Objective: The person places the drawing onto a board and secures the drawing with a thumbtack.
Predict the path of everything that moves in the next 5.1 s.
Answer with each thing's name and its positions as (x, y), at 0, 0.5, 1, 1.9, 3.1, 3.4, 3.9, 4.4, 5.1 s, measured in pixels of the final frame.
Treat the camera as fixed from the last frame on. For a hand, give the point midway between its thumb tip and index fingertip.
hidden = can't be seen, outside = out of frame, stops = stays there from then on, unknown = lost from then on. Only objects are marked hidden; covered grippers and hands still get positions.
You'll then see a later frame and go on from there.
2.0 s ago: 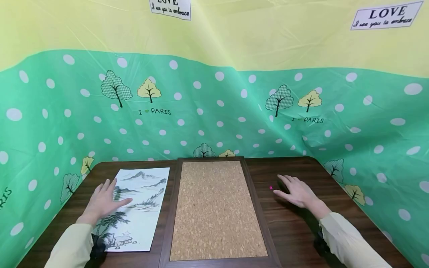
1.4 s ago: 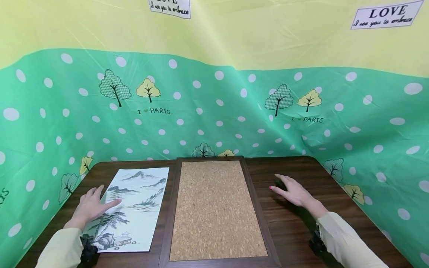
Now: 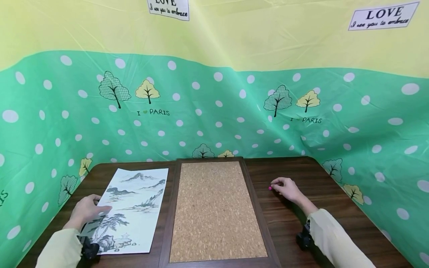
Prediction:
ink landscape drawing on white paper: (131, 209) (131, 208) (129, 208) hidden (144, 179) (161, 176) (191, 182) (211, 193) (215, 206)
left hand: (110, 206) (103, 206) (101, 206) unknown
right hand: (279, 185) (277, 189) (279, 189) (279, 191) (276, 191) (274, 190) (271, 190) stops

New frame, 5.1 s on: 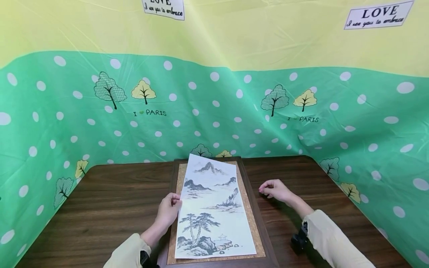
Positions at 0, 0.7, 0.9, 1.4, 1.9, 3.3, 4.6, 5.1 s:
pink thumbtack: (261, 191) (261, 191) (261, 191) (261, 191) (259, 190) (234, 173) (210, 172) (210, 171)
left hand: (187, 202) (188, 204) (187, 203) (181, 197) (175, 200) stops
right hand: (267, 191) (268, 192) (268, 192) (268, 192) (266, 191) (240, 174) (216, 172) (215, 172)

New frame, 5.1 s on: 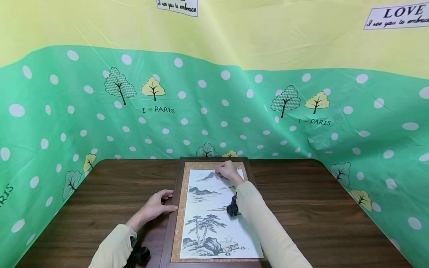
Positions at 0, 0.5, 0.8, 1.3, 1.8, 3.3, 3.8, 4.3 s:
right hand: (222, 172) (224, 173) (223, 173) (224, 173) (224, 171) (250, 182) (266, 185) (277, 188)

